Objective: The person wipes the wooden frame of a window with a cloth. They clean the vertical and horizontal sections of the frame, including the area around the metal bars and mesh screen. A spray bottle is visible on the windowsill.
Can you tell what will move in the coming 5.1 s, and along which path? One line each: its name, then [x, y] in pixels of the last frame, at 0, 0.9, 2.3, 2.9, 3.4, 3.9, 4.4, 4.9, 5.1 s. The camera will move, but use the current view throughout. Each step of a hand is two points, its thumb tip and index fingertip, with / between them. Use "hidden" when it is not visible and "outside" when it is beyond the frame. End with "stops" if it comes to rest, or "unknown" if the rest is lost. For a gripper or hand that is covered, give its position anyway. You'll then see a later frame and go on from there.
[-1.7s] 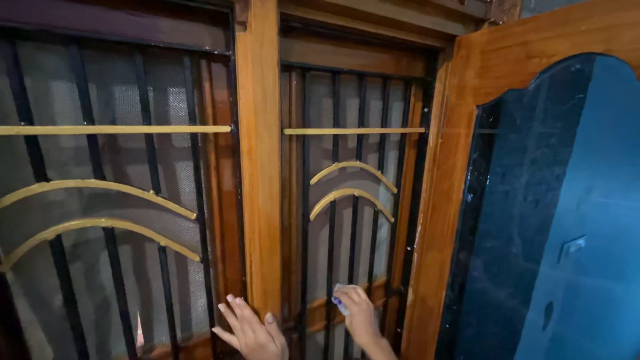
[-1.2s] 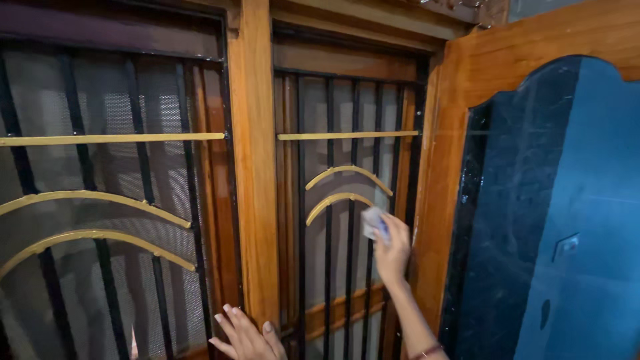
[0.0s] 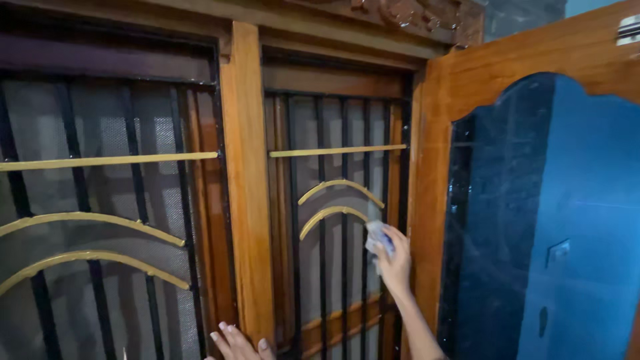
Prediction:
grey cleaning cloth: [377, 240] [375, 327] [390, 337] [285, 263] [288, 338] [269, 245] [265, 306] outside [271, 311]
left hand: [258, 338]/[229, 329] [258, 334]/[229, 324] [255, 332]/[228, 318] [252, 336]/[223, 323] [253, 336]/[222, 322] outside outside outside outside/[207, 359]
right hand: [379, 246]/[383, 233] [370, 327]/[378, 320] [390, 321]/[381, 318] [286, 284]/[277, 267] outside/[282, 347] [271, 257]/[277, 226] [258, 328]/[260, 305] outside/[286, 353] [273, 331]/[276, 297]

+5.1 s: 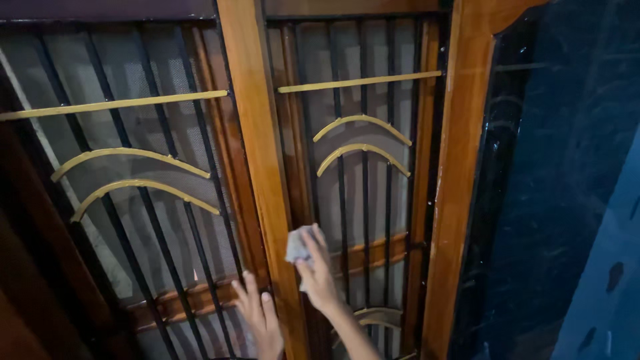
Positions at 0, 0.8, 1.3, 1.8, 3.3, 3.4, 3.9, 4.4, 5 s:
grey cleaning cloth: [301, 245] [315, 250] [321, 252] [331, 289] [340, 238] [338, 228] [363, 196] [372, 214] [385, 184]
left hand: [265, 294]/[248, 275] [250, 259]/[265, 237] [301, 286]/[281, 272] [300, 288]/[279, 275] [291, 235]/[273, 219] [288, 224]/[273, 207] [293, 216]/[284, 197] [294, 237]/[290, 219] [290, 238]/[285, 221]
right hand: [302, 261]/[306, 234] [301, 279]/[313, 261] [322, 265]/[319, 243] [329, 271]/[328, 253] [337, 243]/[338, 235] [336, 235]/[337, 228] [362, 204]/[362, 191] [377, 208]/[375, 198] [384, 192]/[380, 177]

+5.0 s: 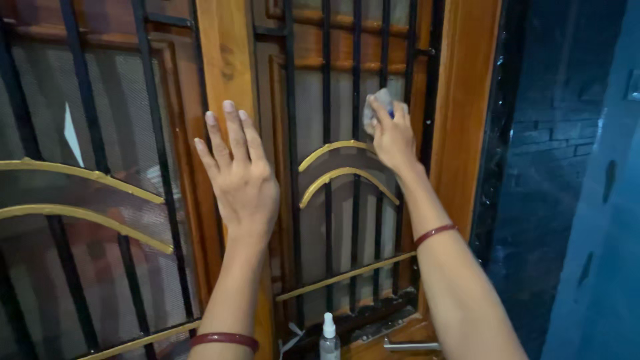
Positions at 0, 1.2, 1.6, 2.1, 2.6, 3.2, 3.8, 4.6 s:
grey cleaning cloth: [378, 109] [410, 110] [407, 142] [425, 51] [432, 116] [412, 197] [414, 155] [408, 220]
left hand: [248, 152]/[239, 111] [254, 173]/[245, 139] [252, 174]/[243, 139] [249, 175]/[239, 138] [252, 172]/[245, 137] [244, 175]/[239, 136] [252, 170]/[243, 137] [247, 172]/[239, 136]
right hand: [377, 122]/[371, 99] [413, 142]/[396, 111] [407, 168]/[392, 143] [413, 86]/[400, 62] [422, 153]/[422, 131] [411, 194]/[404, 178] [416, 183]/[420, 159] [417, 202]/[415, 198]

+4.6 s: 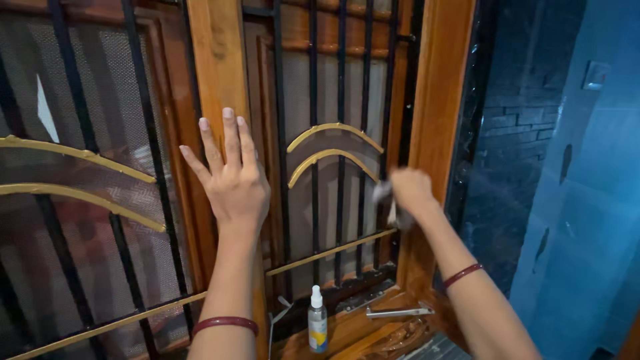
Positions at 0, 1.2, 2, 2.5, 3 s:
grey cleaning cloth: [391, 201] [372, 224] [357, 194] [353, 179] [331, 181]
left hand: [243, 153]/[236, 118] [249, 159]/[234, 126] [255, 206]/[231, 184] stops
right hand: [400, 184]/[398, 180] [378, 237]/[368, 223] [358, 219]/[351, 198] [373, 192]/[364, 166] [337, 206]/[327, 183]

